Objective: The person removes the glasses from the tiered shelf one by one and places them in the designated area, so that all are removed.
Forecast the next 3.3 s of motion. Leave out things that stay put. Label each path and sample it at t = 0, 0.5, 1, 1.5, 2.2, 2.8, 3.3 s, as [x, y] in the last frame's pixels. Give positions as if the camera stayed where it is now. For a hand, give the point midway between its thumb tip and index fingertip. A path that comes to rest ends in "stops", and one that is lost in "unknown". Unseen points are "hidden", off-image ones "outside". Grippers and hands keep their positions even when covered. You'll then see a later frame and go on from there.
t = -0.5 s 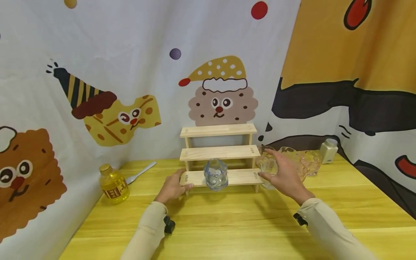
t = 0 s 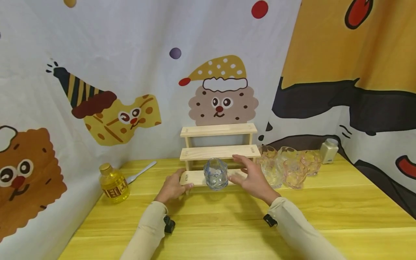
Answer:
blue-gray textured glass: [216, 175] [215, 174] [216, 176] [229, 191] [284, 201] [322, 190] [320, 178]
right hand: [231, 167] [212, 168] [213, 171] [225, 189] [279, 197] [321, 182] [322, 172]

